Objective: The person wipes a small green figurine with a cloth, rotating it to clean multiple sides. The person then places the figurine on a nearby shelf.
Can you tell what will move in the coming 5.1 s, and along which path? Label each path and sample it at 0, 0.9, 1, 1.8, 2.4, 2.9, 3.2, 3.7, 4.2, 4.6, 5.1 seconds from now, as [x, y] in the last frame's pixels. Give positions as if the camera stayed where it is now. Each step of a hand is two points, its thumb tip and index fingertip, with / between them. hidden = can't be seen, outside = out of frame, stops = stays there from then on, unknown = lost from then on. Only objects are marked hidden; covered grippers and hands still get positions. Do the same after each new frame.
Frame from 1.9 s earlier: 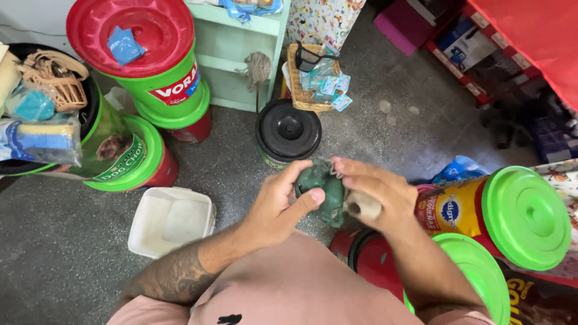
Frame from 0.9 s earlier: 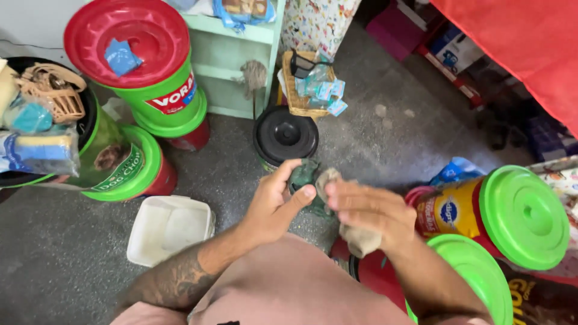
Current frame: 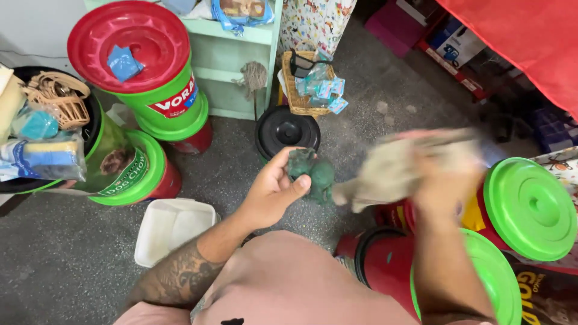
small green figurine: [312, 175] [320, 208] [321, 203] [324, 189] [318, 176] [322, 174] [321, 167] [323, 163] [316, 156] [325, 157] [322, 166]
beige cloth: [397, 170] [358, 226] [357, 219] [357, 204] [367, 227] [360, 192] [356, 199] [356, 192] [372, 183] [357, 205] [367, 178]
left hand: [308, 179]/[313, 157] [325, 199]/[331, 177] [323, 194]/[328, 175] [321, 183]/[327, 161] [315, 174]/[317, 151] [322, 178]/[320, 152] [322, 169]/[317, 144] [324, 163]/[319, 138] [314, 159]/[309, 132] [323, 161]/[317, 134] [316, 167]/[313, 145]
right hand: [417, 145]/[417, 140] [342, 232]/[335, 215] [342, 223]/[335, 207] [350, 207]/[346, 183] [351, 242]/[345, 217] [342, 206]/[346, 192] [348, 189]/[368, 177] [350, 184]/[342, 163] [365, 178]/[358, 166] [340, 199]/[338, 180] [365, 173]/[360, 160]

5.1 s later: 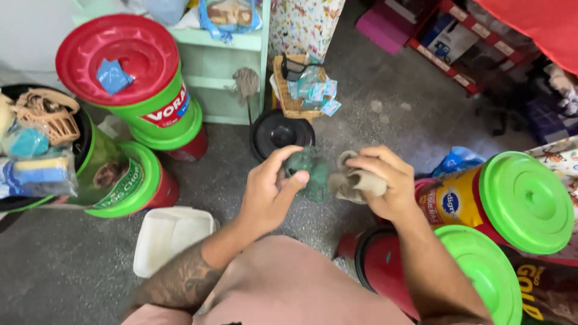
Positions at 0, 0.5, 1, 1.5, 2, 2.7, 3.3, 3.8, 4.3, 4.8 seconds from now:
small green figurine: [310, 172] [333, 188] [275, 182] [219, 130] [154, 98] [65, 107] [46, 144] [31, 179] [10, 186] [10, 156]
beige cloth: [356, 182] [369, 184] [366, 176] [268, 117] [168, 81] [95, 72] [69, 106] [41, 144] [37, 138] [31, 111]
left hand: [304, 174]/[300, 151] [323, 185]/[321, 166] [261, 181]/[260, 170] [226, 137]/[216, 114] [172, 99]/[146, 73] [86, 103]/[32, 103] [68, 133]/[14, 152] [41, 179]/[7, 183] [20, 175]/outside [31, 146]/[4, 166]
right hand: [353, 177]/[348, 164] [367, 178]/[365, 165] [380, 159]/[371, 155] [278, 103]/[270, 97] [157, 93]/[151, 77] [81, 45]/[76, 69] [48, 97]/[46, 105] [43, 161]/[15, 159] [42, 155]/[20, 154] [35, 127]/[14, 118]

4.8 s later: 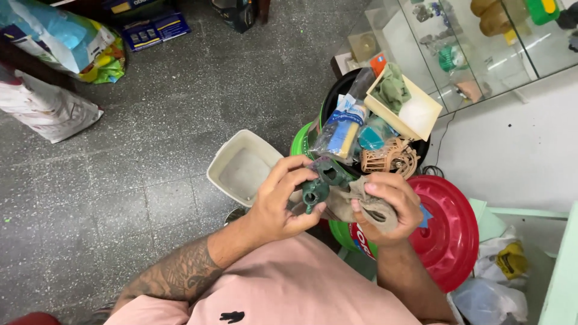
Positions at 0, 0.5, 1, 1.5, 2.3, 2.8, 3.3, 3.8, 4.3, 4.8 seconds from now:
small green figurine: [322, 182] [336, 192] [329, 179] [321, 190] [323, 191] [321, 184] [322, 208] [327, 221] [330, 226] [321, 204]
beige cloth: [366, 206] [378, 217] [372, 210] [364, 219] [362, 227] [373, 225] [368, 221] [366, 231] [365, 231] [361, 209]
left hand: [325, 201]/[315, 175] [343, 213]/[334, 186] [327, 197]/[314, 160] [320, 188]/[325, 170] [327, 194]/[324, 174] [338, 201]/[314, 172] [351, 233]/[309, 187] [339, 220]/[335, 193] [343, 220]/[337, 198] [336, 214]/[327, 175]
right hand: [349, 200]/[365, 188] [357, 207]/[372, 198] [367, 208]/[374, 189] [346, 218]/[353, 196] [339, 221]/[340, 205] [355, 219]/[359, 211] [351, 213]/[355, 206] [344, 216]/[347, 206] [338, 218]/[343, 203] [338, 209]/[347, 189]

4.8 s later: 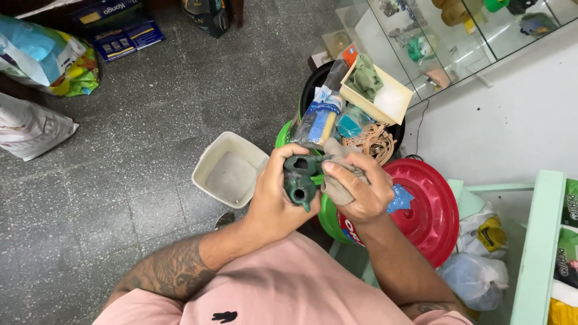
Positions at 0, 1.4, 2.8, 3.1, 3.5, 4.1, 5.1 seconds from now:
small green figurine: [302, 179] [302, 174] [281, 165] [272, 156] [304, 171] [387, 201] [325, 176]
beige cloth: [340, 181] [344, 198] [343, 192] [339, 206] [354, 234] [412, 250] [341, 210]
left hand: [317, 188]/[305, 150] [313, 183]/[317, 160] [306, 184]/[279, 134] [276, 151]/[274, 139] [308, 179]/[298, 163] [382, 214]/[387, 192] [318, 181]/[334, 174]
right hand: [319, 182]/[326, 163] [322, 185]/[336, 180] [325, 181]/[329, 175] [340, 189]/[346, 184] [359, 221]/[364, 219] [421, 247]/[425, 233] [334, 197]/[335, 186]

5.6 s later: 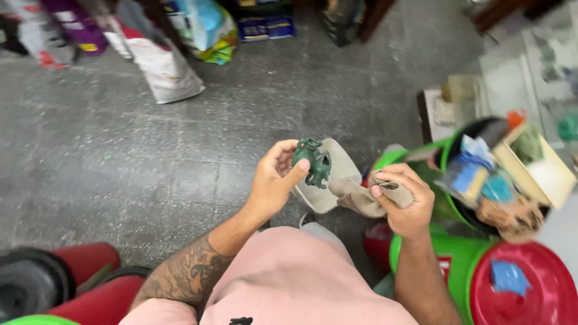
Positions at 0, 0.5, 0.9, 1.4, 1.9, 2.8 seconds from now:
small green figurine: [312, 162] [199, 90] outside outside outside outside
beige cloth: [372, 195] [275, 83] outside outside outside outside
left hand: [310, 162]/[305, 144] [179, 81]/[191, 76] outside outside outside outside
right hand: [371, 185]/[375, 177] [265, 73]/[265, 66] outside outside outside outside

